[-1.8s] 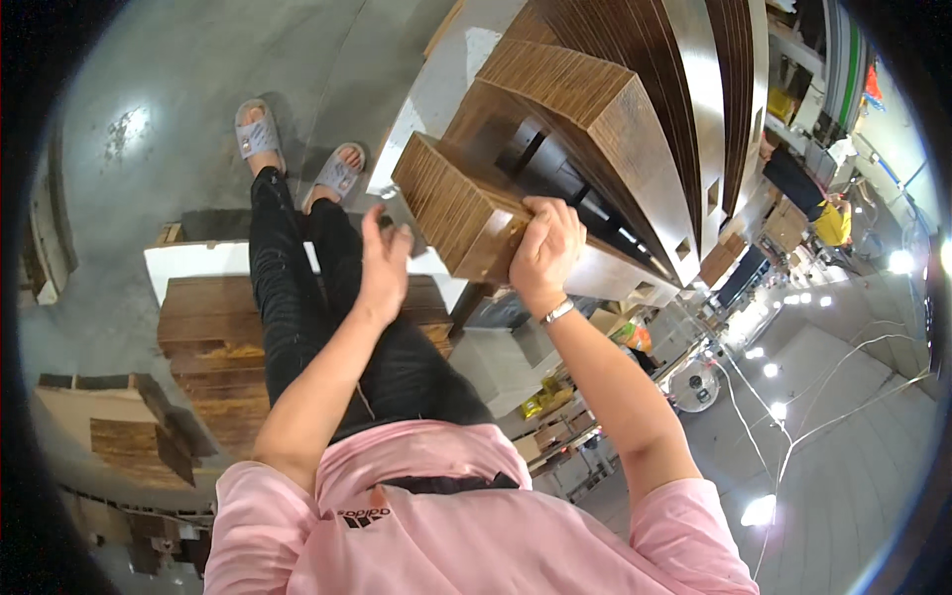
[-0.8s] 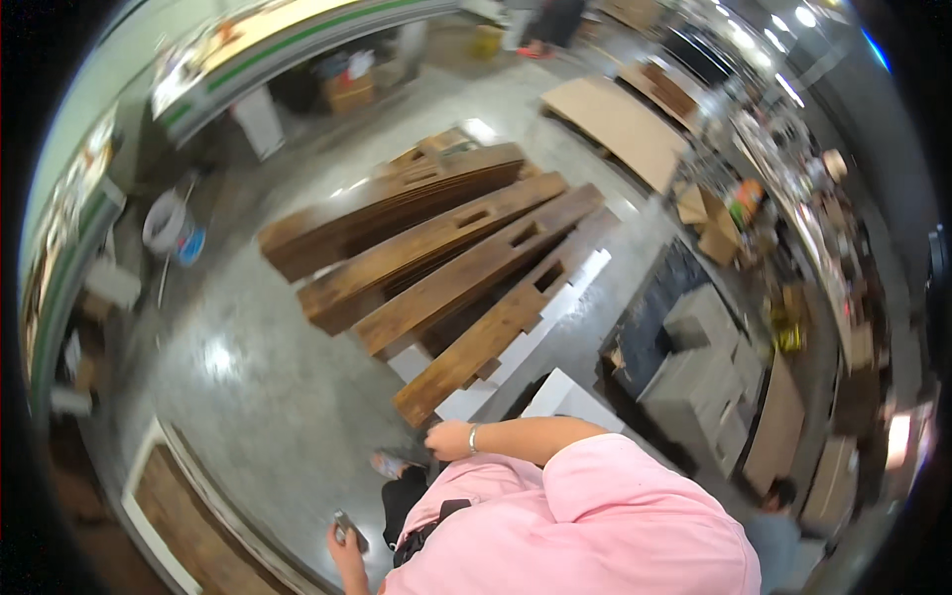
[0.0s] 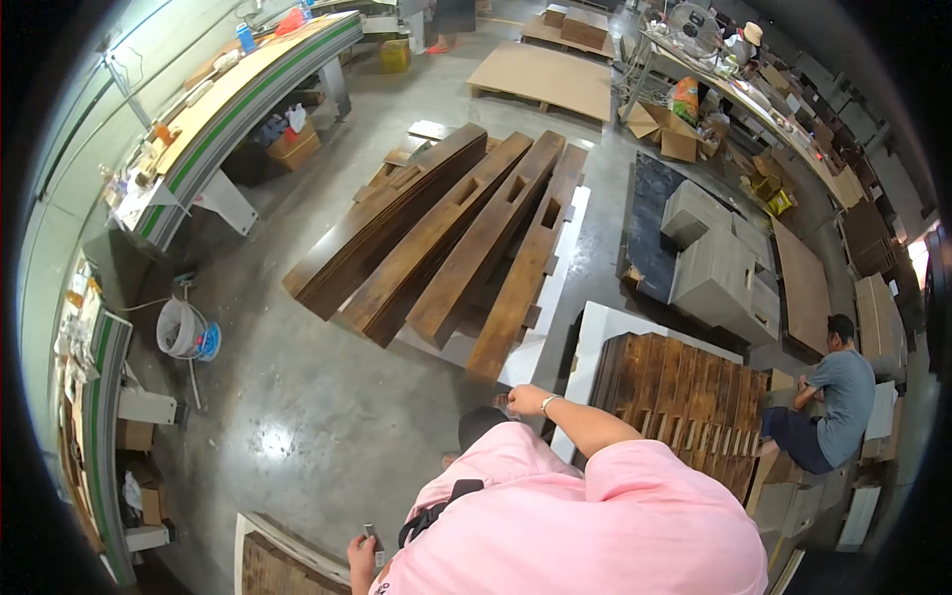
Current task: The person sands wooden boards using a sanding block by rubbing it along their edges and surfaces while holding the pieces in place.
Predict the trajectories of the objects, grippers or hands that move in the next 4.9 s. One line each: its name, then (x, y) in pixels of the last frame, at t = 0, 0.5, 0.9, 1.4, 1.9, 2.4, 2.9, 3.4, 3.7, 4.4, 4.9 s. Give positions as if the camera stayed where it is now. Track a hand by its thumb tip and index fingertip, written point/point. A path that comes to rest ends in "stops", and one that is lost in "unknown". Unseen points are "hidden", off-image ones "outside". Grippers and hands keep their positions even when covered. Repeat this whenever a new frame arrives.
gray sanding block: (370, 538) (334, 467) (277, 470) (214, 347) (188, 253) (199, 229) (238, 177) (348, 82) (355, 82) (427, 72) (447, 77)
stack of brown slotted boards: (387, 216) (387, 216) (387, 216) (381, 223) (408, 225) (418, 216) stops
left hand: (372, 538)/(363, 534) (333, 469)/(324, 462) (277, 468)/(276, 472) (206, 438)/(207, 441) (186, 256)/(189, 249) (197, 229)/(198, 230) (238, 173)/(239, 174) (344, 81)/(352, 79) (354, 81)/(362, 80) (425, 70)/(432, 74) (446, 73)/(451, 79)
right hand: (511, 408)/(513, 407) (474, 391)/(479, 389) (348, 317)/(356, 316) (318, 290)/(336, 292) (331, 299)/(347, 304) (285, 196)/(292, 202) (319, 204)/(324, 212) (345, 146)/(346, 153) (381, 127)/(381, 134) (362, 127)/(360, 131) (359, 127)/(357, 131)

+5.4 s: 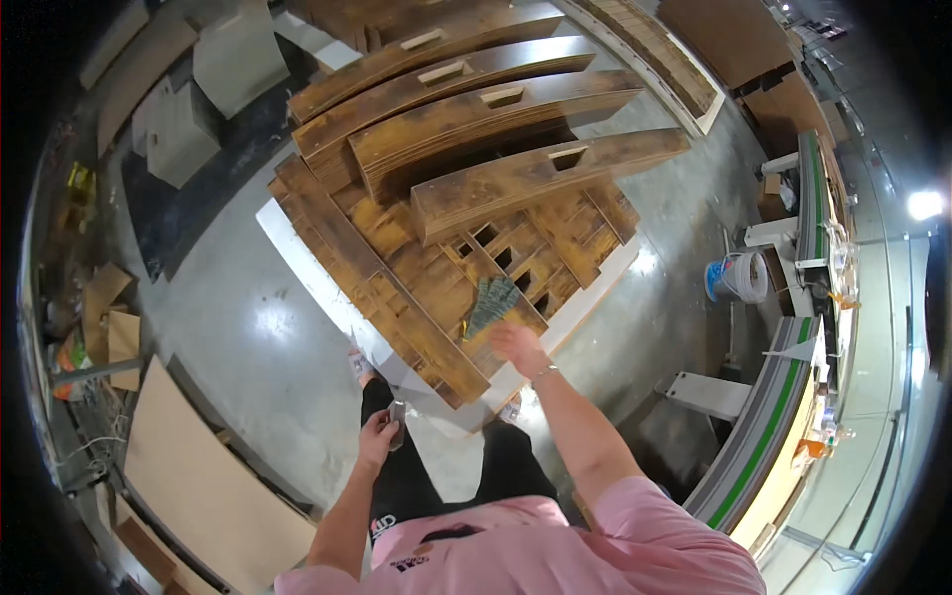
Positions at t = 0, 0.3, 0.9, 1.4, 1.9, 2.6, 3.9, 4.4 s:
gray sanding block: (396, 424) (383, 436) (370, 434) (377, 433) (382, 397) (423, 309) (451, 298) (433, 308)
stack of brown slotted boards: (547, 178) (547, 178) (524, 203) (555, 244) (531, 239) (524, 227) (521, 219) (514, 224)
left hand: (393, 425)/(389, 415) (381, 441)/(380, 430) (370, 436)/(371, 429) (372, 437)/(374, 427) (375, 397)/(380, 390) (423, 314)/(422, 300) (441, 301)/(442, 289) (426, 317)/(432, 310)
right hand: (502, 323)/(489, 329) (453, 268)/(435, 269) (453, 257)/(445, 261) (471, 303)/(465, 303) (536, 280)/(537, 275) (486, 235)/(497, 247) stops

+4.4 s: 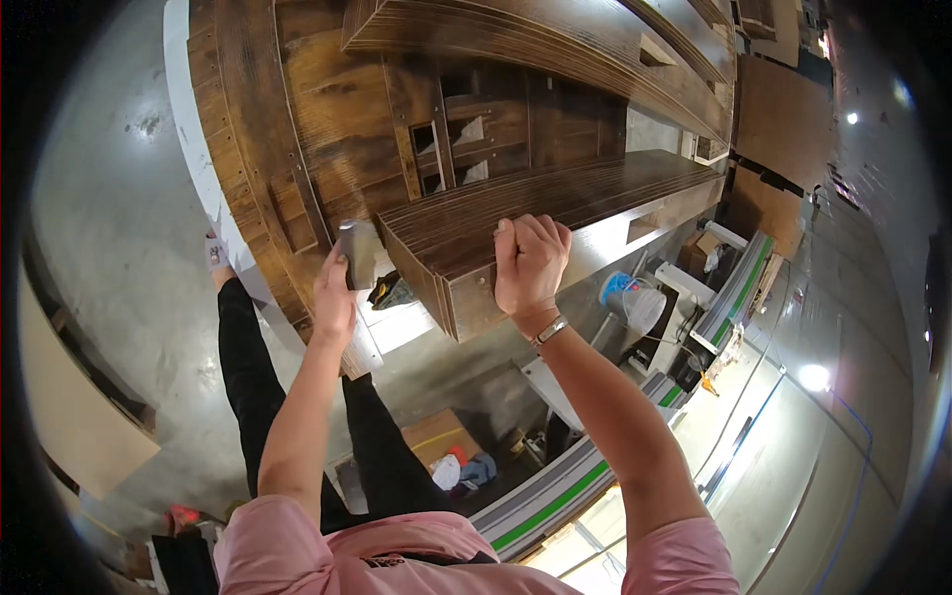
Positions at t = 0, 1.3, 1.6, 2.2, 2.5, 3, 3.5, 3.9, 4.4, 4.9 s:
gray sanding block: (359, 254) (464, 405) (356, 279) (292, 123) (292, 123) (292, 123) (292, 123) (292, 152) (363, 66) (339, 68)
stack of brown slotted boards: (558, 231) (572, 226) (578, 219) (579, 206) (586, 200) (594, 209) (582, 216) (596, 200) stops
stack of brown slotted boards: (543, 45) (543, 45) (543, 45) (543, 45) (545, 54) (554, 107) (549, 104) (549, 104) (568, 100) (556, 93)
left hand: (343, 262)/(353, 246) (422, 386)/(444, 379) (310, 267)/(348, 254) (343, 100)/(330, 66) (348, 79)/(351, 21) (352, 134)/(341, 73) (295, 199)/(308, 144) (289, 202)/(296, 149) (366, 109)/(358, 76) (343, 94)/(340, 78)
right hand: (504, 224)/(507, 245) (512, 226)/(516, 249) (506, 227)/(512, 248) (511, 244)/(514, 254) (507, 246)/(508, 256) (501, 241)/(506, 256) (510, 235)/(515, 251) (505, 89)/(521, 72) (489, 72)/(486, 74) (479, 75)/(477, 73)

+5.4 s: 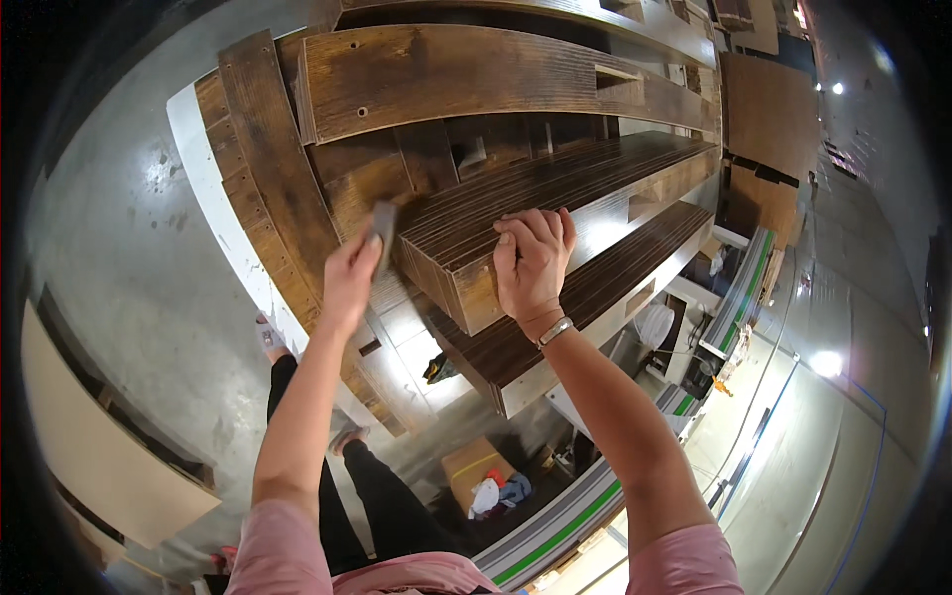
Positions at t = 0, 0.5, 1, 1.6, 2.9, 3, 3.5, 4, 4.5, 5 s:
gray sanding block: (382, 238) (376, 249) (401, 274) (389, 284) (311, 308) (276, 269) (272, 80) (301, 91) (325, 133) (263, 123)
stack of brown slotted boards: (558, 217) (556, 218) (564, 219) (550, 224) (587, 221) (583, 212) (582, 170) stops
stack of brown slotted boards: (506, 79) (506, 79) (506, 79) (506, 79) (506, 79) (506, 79) (513, 118) (501, 121) (537, 149) (491, 71)
left hand: (383, 249)/(380, 229) (386, 265)/(372, 236) (381, 272)/(379, 245) (397, 299)/(386, 272) (310, 311)/(315, 284) (276, 274)/(289, 250) (262, 87)/(285, 84) (309, 105)/(304, 95) (331, 152)/(322, 142) (276, 180)/(275, 126)

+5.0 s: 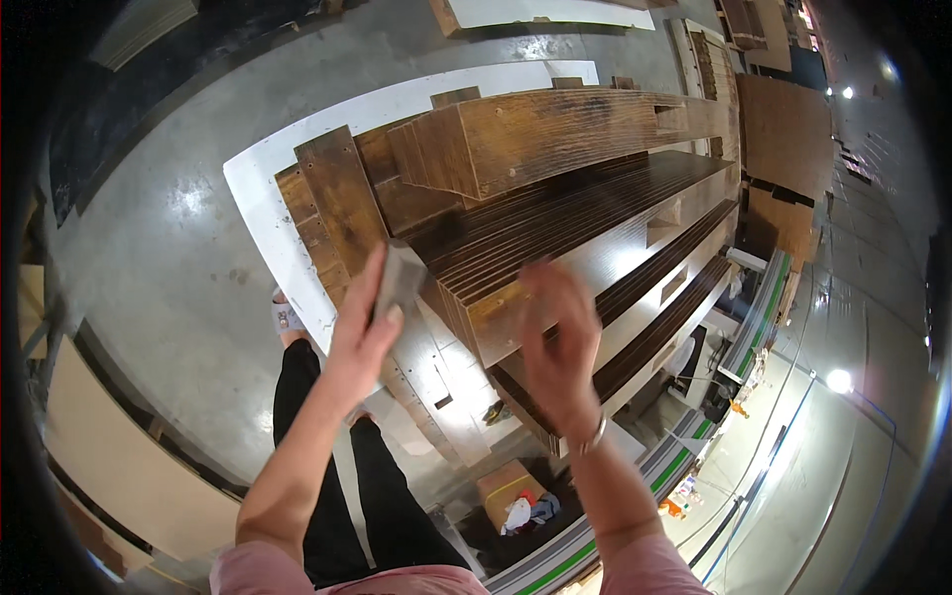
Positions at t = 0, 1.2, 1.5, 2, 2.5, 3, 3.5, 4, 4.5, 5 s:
gray sanding block: (399, 286) (383, 234) (370, 243) (404, 302) (388, 274) (378, 281) (375, 262) (384, 259) (428, 332) (430, 307)
left hand: (398, 313)/(377, 251) (374, 221)/(382, 237) (367, 232)/(379, 242) (371, 288)/(395, 269) (395, 292)/(383, 263) (386, 290)/(379, 268) (372, 257)/(373, 245) (369, 252)/(379, 241) (440, 349)/(413, 316) (421, 311)/(416, 293)
right hand: (509, 310)/(511, 291) (518, 247)/(514, 250) (515, 246)/(510, 249) (523, 246)/(520, 249) (519, 246)/(515, 252) (518, 247)/(514, 252) (520, 246)/(516, 251) (524, 245)/(519, 250) (521, 242)/(519, 248) (526, 228)/(528, 245)

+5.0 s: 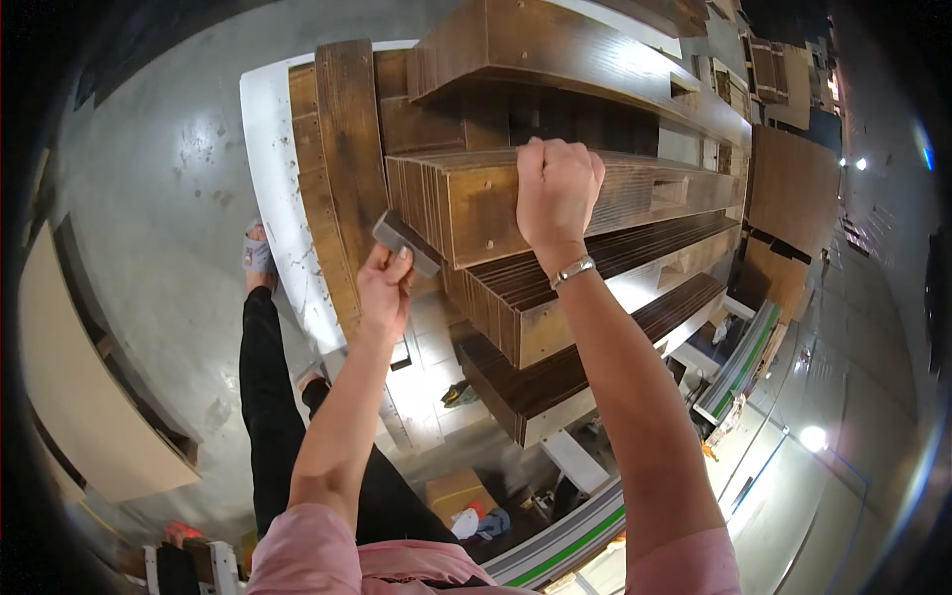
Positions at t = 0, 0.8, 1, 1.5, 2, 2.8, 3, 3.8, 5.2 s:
gray sanding block: (406, 244) (426, 296) (345, 148) (435, 35) (404, 75) (430, 12) (472, 32) (389, 134) (396, 232)
stack of brown slotted boards: (573, 198) (588, 194) (590, 189) (599, 152) stops
stack of brown slotted boards: (580, 62) (580, 62) (580, 62) (602, 63) (581, 60) (583, 61) (589, 64) (581, 61) (581, 65)
left hand: (394, 243)/(394, 227) (403, 327)/(400, 275) (337, 145)/(349, 124) (421, 24)/(414, 25) (404, 63)/(392, 71) outside/(416, 2) (450, 33)/(447, 13) (380, 124)/(384, 124) (360, 253)/(377, 205)
right hand: (527, 142)/(525, 170) (522, 146)/(521, 169) (520, 154)/(516, 168) (555, 35)/(559, 33) (546, 39)/(544, 51) (545, 37)/(542, 48) (546, 39)/(546, 52) (538, 32)/(537, 46) (535, 33)/(536, 47)

